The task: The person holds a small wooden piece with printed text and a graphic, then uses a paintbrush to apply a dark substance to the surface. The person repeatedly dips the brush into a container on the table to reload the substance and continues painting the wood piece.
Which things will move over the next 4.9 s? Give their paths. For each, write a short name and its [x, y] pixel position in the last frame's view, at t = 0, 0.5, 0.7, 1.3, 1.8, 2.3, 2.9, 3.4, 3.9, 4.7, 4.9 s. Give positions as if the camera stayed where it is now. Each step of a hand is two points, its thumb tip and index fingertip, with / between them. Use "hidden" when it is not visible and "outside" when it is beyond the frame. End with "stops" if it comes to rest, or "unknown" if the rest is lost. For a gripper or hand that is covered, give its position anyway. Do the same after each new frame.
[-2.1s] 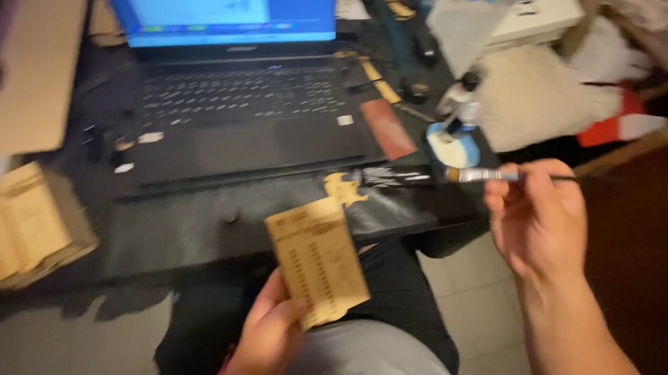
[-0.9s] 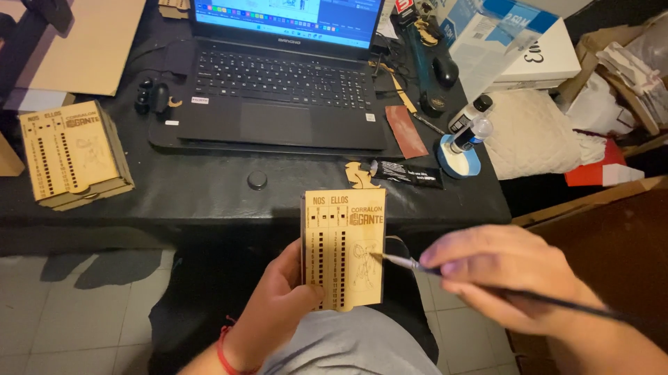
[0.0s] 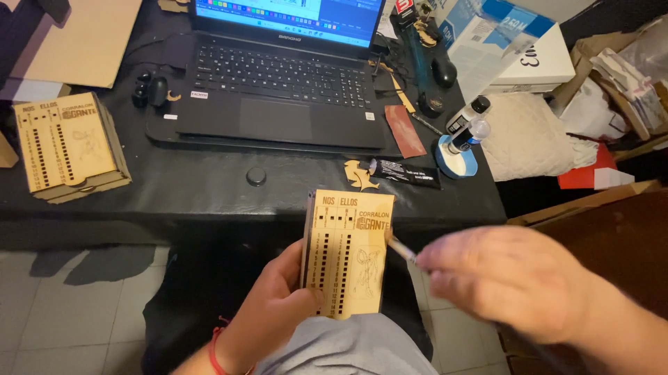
engraved wooden scorekeeper box: [348, 253] [350, 257] [353, 259] [358, 264] [356, 265] [359, 267] [359, 268] [360, 268] [356, 262] [308, 253] [303, 253]
black-handled paintbrush: [470, 302] [529, 262] [522, 265] [535, 247] [538, 221] [512, 222] [458, 308] [478, 310] [485, 269] [508, 150] [498, 154]
left hand: [322, 296]/[344, 244] [324, 299]/[347, 245] [323, 302]/[349, 252] [325, 306]/[347, 250] [321, 309]/[352, 255] [326, 311]/[356, 261] [325, 308]/[353, 258] [324, 310]/[355, 263] [320, 303]/[350, 258] [287, 287]/[291, 241] [283, 290]/[288, 245]
right hand: [452, 294]/[440, 281] [470, 250]/[475, 236] [447, 261]/[449, 253] [474, 264]/[474, 251] [472, 223]/[473, 212] [432, 241]/[434, 234] [434, 313]/[416, 299] [457, 315]/[445, 307] [451, 268]/[449, 257] [487, 153]/[485, 156] [479, 155]/[476, 161]

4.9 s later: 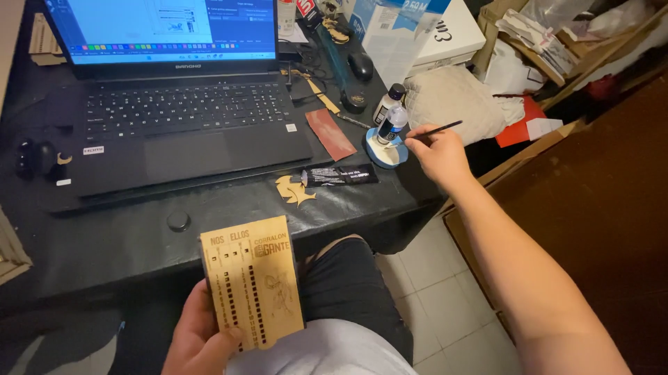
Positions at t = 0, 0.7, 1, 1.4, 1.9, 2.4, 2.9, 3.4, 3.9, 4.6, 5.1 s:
engraved wooden scorekeeper box: [253, 282] [265, 280] [290, 271] [283, 269] [286, 274] [286, 273] [290, 275] [296, 280] [299, 279] [242, 292] [248, 295]
black-handled paintbrush: [424, 134] [452, 141] [423, 187] [406, 320] [412, 293] [387, 329] [380, 309] [373, 300] [366, 284] [424, 138] [431, 136]
left hand: [237, 327]/[236, 278] [247, 324]/[244, 275] [270, 318]/[270, 263] [265, 317]/[272, 267] [262, 329]/[274, 268] [267, 320]/[277, 271] [267, 325]/[273, 263] [266, 330]/[277, 268] [267, 329]/[281, 270] [225, 334]/[228, 279] [231, 342]/[232, 284]
right hand: [408, 140]/[407, 146] [449, 134]/[440, 143] [420, 183]/[422, 185] [364, 319]/[359, 309] [353, 298]/[348, 292] [357, 335]/[355, 334] [338, 307]/[337, 295] [361, 305]/[345, 288] [350, 290]/[340, 280] [418, 138]/[415, 139] [415, 138]/[413, 142]

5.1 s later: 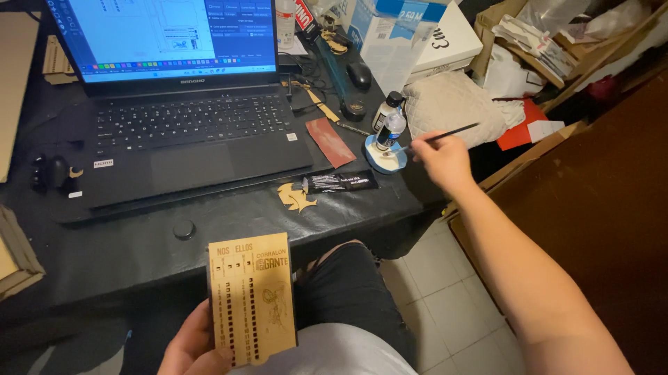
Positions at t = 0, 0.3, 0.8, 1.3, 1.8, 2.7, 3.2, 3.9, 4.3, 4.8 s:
engraved wooden scorekeeper box: [253, 299] [282, 295] [308, 279] [310, 282] stops
black-handled paintbrush: [430, 140] [446, 147] [386, 286] [389, 258] [394, 283] [421, 275] [428, 258] [423, 279] [393, 320] [393, 311]
left hand: [237, 345]/[238, 289] [264, 337]/[264, 285] [283, 330]/[301, 275] [291, 330]/[302, 276] [287, 338]/[304, 280] [282, 344]/[302, 282] [282, 340]/[302, 280] stops
right hand: [414, 142]/[413, 147] [436, 140]/[430, 150] [344, 275]/[341, 267] [340, 256]/[334, 241] [351, 267]/[345, 257] [373, 266]/[368, 258] [375, 247]/[372, 239] [389, 270]/[373, 263] [358, 322]/[342, 304] [341, 307]/[337, 293]

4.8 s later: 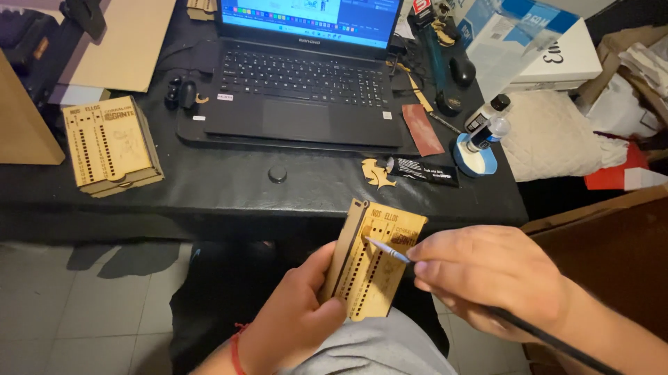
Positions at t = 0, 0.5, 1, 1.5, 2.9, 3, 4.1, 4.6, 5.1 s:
engraved wooden scorekeeper box: [374, 260] [374, 261] [378, 265] [381, 266] [370, 299] [373, 301] [377, 300] [362, 255] [359, 253]
black-handled paintbrush: [480, 305] [482, 301] [527, 252] [515, 284] [563, 302] [560, 303] [549, 287] [546, 305] [500, 319]
left hand: [338, 300]/[360, 250] [340, 302]/[358, 257] [337, 308]/[369, 256] [340, 307]/[372, 257] [316, 303]/[369, 265] [321, 306]/[370, 268] [317, 314]/[373, 268] [311, 298]/[341, 234] [315, 292]/[332, 226]
right hand: [422, 285]/[421, 271] [417, 280]/[425, 271] [505, 247]/[497, 239] [460, 276]/[456, 264] [500, 302]/[483, 298] [498, 307]/[482, 300] [502, 287]/[474, 281] [518, 301]/[502, 283] [445, 295]/[444, 286]

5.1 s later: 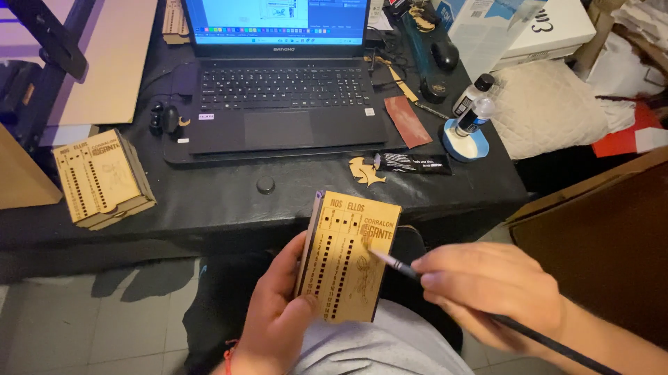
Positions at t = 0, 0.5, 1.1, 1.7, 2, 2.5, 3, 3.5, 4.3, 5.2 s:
engraved wooden scorekeeper box: [349, 256] [350, 255] [346, 250] [319, 248] [314, 251] [323, 252] [344, 234] [331, 229] [336, 238] [341, 244]
black-handled paintbrush: [485, 312] [512, 315] [527, 274] [572, 124] [506, 132] [535, 137] [485, 242] [463, 316] [465, 216] [456, 303]
left hand: [308, 301]/[320, 233] [307, 300]/[324, 230] [306, 294]/[322, 223] [292, 291]/[295, 230] [285, 290]/[289, 233] [294, 290]/[302, 233] [310, 280]/[326, 219] [304, 274]/[315, 214] [310, 283]/[323, 216] [308, 294]/[328, 228]
right hand: [428, 293]/[427, 283] [467, 305]/[445, 297] [467, 263]/[463, 255] [541, 123]/[542, 124] [487, 135]/[483, 137] [527, 131]/[524, 136] [440, 241]/[444, 234] [423, 304]/[412, 296] [410, 213]/[410, 209] [410, 289]/[391, 280]

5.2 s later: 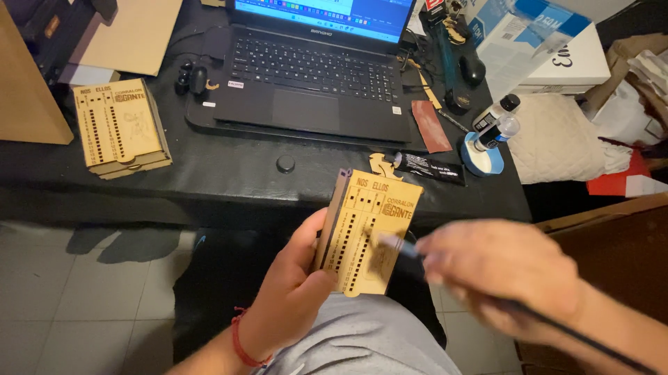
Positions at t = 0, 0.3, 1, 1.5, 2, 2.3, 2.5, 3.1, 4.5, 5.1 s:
engraved wooden scorekeeper box: [368, 232] [370, 233] [367, 237] [368, 242] [368, 242] [368, 243] [367, 246] [364, 242] [353, 240] [360, 243]
black-handled paintbrush: [501, 300] [462, 315] [519, 242] [543, 269] [474, 311] [546, 263] [561, 223] [578, 222] [450, 286] [466, 304]
left hand: [330, 276]/[357, 214] [331, 275]/[355, 211] [331, 277]/[355, 212] [328, 281]/[359, 218] [330, 284]/[358, 220] [326, 283]/[360, 222] [325, 283]/[349, 218] [323, 280]/[343, 214] [325, 281]/[330, 214] [332, 284]/[338, 221]
right hand: [455, 281]/[431, 271] [424, 304]/[414, 287] [471, 227]/[466, 218] [488, 245]/[468, 233] [458, 300]/[437, 285] [493, 273]/[482, 272] [482, 225]/[476, 212] [510, 227]/[501, 220] [433, 261]/[435, 248] [443, 279]/[450, 273]

